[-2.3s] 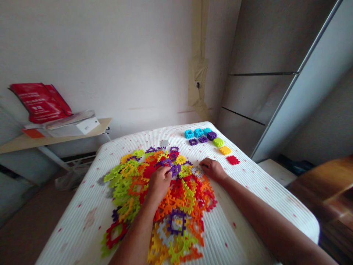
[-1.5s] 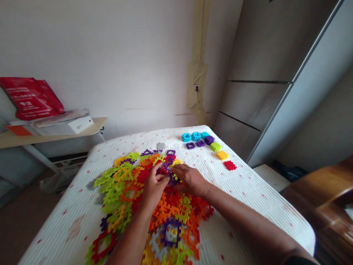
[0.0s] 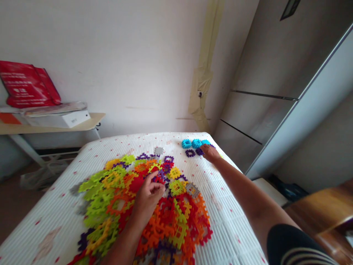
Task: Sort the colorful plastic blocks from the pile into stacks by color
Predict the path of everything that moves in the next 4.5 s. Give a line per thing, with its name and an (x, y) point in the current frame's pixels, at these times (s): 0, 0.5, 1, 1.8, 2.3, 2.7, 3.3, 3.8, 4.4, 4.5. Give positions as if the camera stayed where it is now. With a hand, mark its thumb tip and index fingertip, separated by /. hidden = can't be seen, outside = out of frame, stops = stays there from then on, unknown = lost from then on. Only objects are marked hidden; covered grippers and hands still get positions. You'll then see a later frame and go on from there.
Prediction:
left hand: (165, 186)/(158, 173) (166, 186)/(159, 172) (166, 188)/(160, 174) (164, 187)/(159, 173) (145, 191)/(151, 190) (154, 193)/(163, 180) (156, 195)/(163, 186) (155, 198)/(155, 206) stops
right hand: (205, 153)/(201, 151) (205, 154)/(202, 151) (204, 159)/(202, 162) (202, 161)/(201, 163) (205, 171)/(201, 171) (195, 177)/(190, 176) (180, 201)/(178, 201) (179, 198)/(174, 196) (169, 176)/(165, 173) (170, 175)/(167, 173)

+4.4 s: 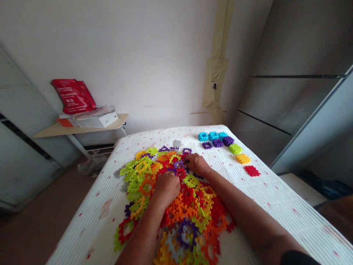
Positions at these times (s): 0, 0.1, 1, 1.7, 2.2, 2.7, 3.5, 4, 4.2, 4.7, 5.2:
purple plastic block: (173, 170) (174, 170) (180, 169) (198, 157) (214, 147) (226, 139) stops
left hand: (177, 182)/(178, 188) (177, 181)/(178, 188) (177, 168)/(176, 172) (180, 168)/(178, 168) (177, 168)/(176, 168) (178, 168)/(176, 168) (176, 167)/(175, 167) (176, 167)/(175, 168) (176, 167)/(175, 167) (175, 167)/(175, 168) (173, 167)/(172, 166)
right hand: (189, 165)/(185, 162) (189, 165)/(186, 163) (181, 174)/(178, 163) (200, 162)/(194, 152) unknown

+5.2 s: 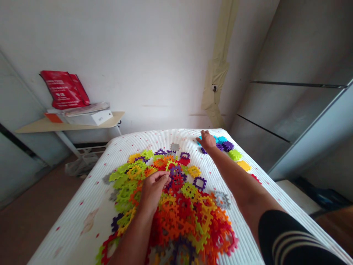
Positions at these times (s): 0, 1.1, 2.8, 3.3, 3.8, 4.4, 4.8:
light blue plastic block: hidden outside outside (177, 196) (191, 192) (191, 181) (217, 135)
left hand: (170, 175)/(169, 174) (112, 172)/(116, 166) outside (171, 196)/(168, 192) (187, 191)/(179, 175) (182, 190)/(171, 176) (182, 199)/(184, 191)
right hand: (198, 139)/(201, 134) (216, 180)/(213, 179) (216, 178)/(212, 178) (216, 177)/(211, 178) (193, 204)/(188, 182) (194, 187)/(191, 172) (215, 139)/(216, 132)

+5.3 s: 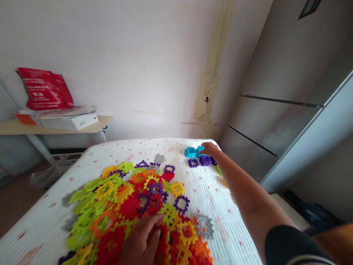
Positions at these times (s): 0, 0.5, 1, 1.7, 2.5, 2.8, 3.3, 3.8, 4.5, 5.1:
left hand: (157, 228)/(161, 219) (156, 229)/(163, 218) (128, 223)/(140, 211) (49, 258)/(63, 241) (46, 251)/(56, 238) (54, 251)/(64, 238) (68, 247)/(78, 235) (80, 244)/(88, 232) (154, 191)/(155, 188) (148, 195)/(149, 194)
right hand: (200, 154)/(202, 147) (200, 150)/(201, 142) (199, 199)/(196, 195) (207, 196)/(204, 193) stops

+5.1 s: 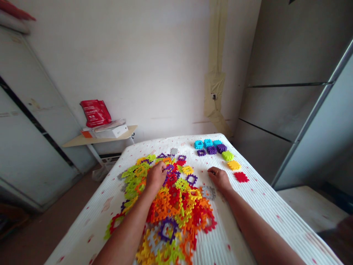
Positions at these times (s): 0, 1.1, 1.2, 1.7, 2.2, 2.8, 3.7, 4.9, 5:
purple plastic block: (169, 169) (169, 184) (170, 184) (210, 150) (218, 145) (220, 147) stops
left hand: (166, 171)/(167, 170) (167, 179)/(164, 171) (167, 179)/(163, 171) (165, 177)/(164, 173) (166, 178)/(165, 175) (166, 178)/(165, 175) (165, 178)/(166, 175) (143, 180)/(145, 177) (143, 183)/(144, 180)
right hand: (210, 173)/(207, 173) (175, 189)/(169, 181) (175, 189)/(169, 181) (210, 154)/(207, 149) (213, 151)/(211, 148) (214, 156)/(214, 157) (212, 157)/(210, 158) (211, 167)/(208, 165) (211, 167)/(208, 165)

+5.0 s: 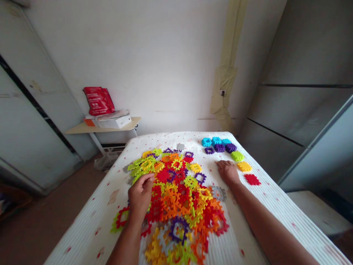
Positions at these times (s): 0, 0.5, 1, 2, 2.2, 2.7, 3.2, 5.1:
purple square frame block: (189, 155) (189, 155) (188, 153) (208, 150) stops
left hand: (152, 179)/(153, 176) (149, 182)/(149, 179) (149, 183)/(149, 180) (150, 183)/(150, 181) (150, 182)/(150, 180) (150, 182)/(151, 180) (154, 180)/(155, 178) (207, 146)/(205, 147)
right hand: (220, 167)/(217, 164) (193, 156)/(194, 155) (189, 155)/(192, 153) (211, 152)/(212, 151) (211, 152)/(212, 151) (212, 153)/(212, 150) (217, 167)/(215, 167) (217, 166)/(214, 167)

